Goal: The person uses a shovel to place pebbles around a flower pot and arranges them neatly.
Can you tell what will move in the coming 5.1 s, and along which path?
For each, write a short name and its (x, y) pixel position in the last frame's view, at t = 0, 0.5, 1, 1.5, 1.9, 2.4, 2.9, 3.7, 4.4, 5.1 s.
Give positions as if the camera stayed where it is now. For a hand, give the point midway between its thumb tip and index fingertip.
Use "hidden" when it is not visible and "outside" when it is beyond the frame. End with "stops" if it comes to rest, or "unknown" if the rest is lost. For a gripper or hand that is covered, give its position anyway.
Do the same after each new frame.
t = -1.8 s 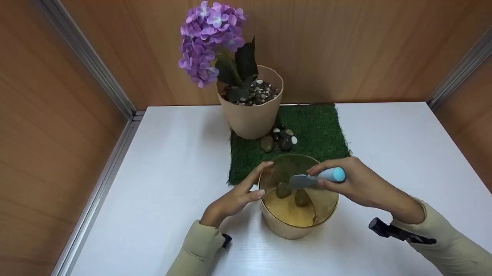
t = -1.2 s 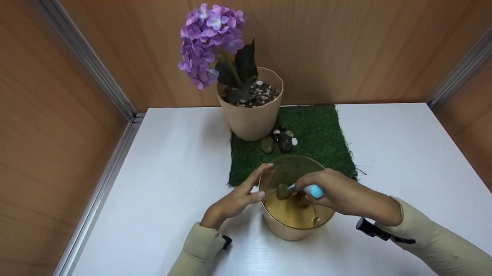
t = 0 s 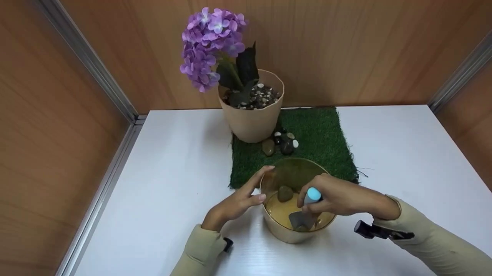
light blue toy shovel: (306, 211) (305, 210) (303, 206) (308, 200) (314, 196) (319, 194) (321, 192) (329, 166) (337, 142) (316, 151)
olive-brown pebble: (303, 228) (300, 229) (297, 230) (295, 227) (297, 224) (300, 221) (301, 217) (305, 186) (311, 154) (290, 157)
right hand: (297, 210) (295, 210) (296, 198) (306, 186) (316, 179) (324, 174) (328, 170) (341, 146) (351, 124) (324, 139)

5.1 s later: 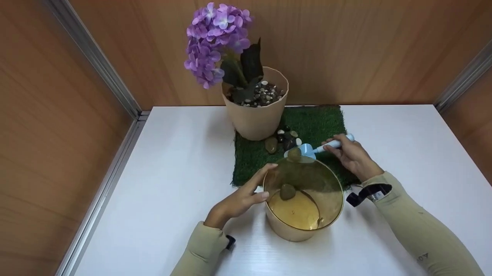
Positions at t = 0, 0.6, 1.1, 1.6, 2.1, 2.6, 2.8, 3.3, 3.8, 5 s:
light blue toy shovel: (320, 150) (314, 154) (316, 156) (326, 156) (349, 141) (334, 162) (322, 169) (305, 178) (296, 183) (304, 198)
olive-brown pebble: (288, 192) (288, 192) (288, 192) (288, 192) (288, 192) (288, 192) (288, 192) (288, 192) (288, 192) (295, 217)
right hand: (328, 138) (319, 142) (321, 146) (336, 144) (368, 128) (350, 146) (330, 159) (300, 183) (290, 189) (294, 199)

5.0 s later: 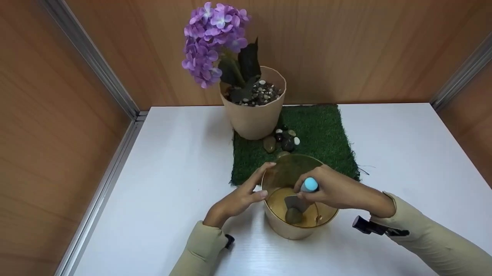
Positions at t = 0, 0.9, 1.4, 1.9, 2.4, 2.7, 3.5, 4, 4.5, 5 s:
light blue toy shovel: (302, 196) (304, 206) (303, 201) (304, 199) (309, 195) (312, 194) (315, 194) (315, 193) (319, 193) (322, 190)
olive-brown pebble: (294, 215) hidden hidden hidden (295, 225) (294, 224) (291, 221) (291, 217) (294, 217) (298, 212)
right hand: (292, 197) (292, 201) (293, 192) (296, 187) (307, 177) (313, 174) (318, 174) (320, 172) (325, 170) (331, 166)

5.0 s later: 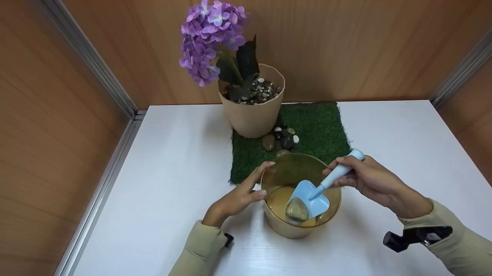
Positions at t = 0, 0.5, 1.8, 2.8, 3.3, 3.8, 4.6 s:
light blue toy shovel: (321, 188) (335, 154) (326, 145) (338, 138) (355, 141) (367, 147) (371, 149)
olive-brown pebble: (297, 211) (306, 169) (301, 147) stops
right hand: (330, 165) (351, 133) (336, 135) (345, 132) (357, 141) (361, 154) (363, 162)

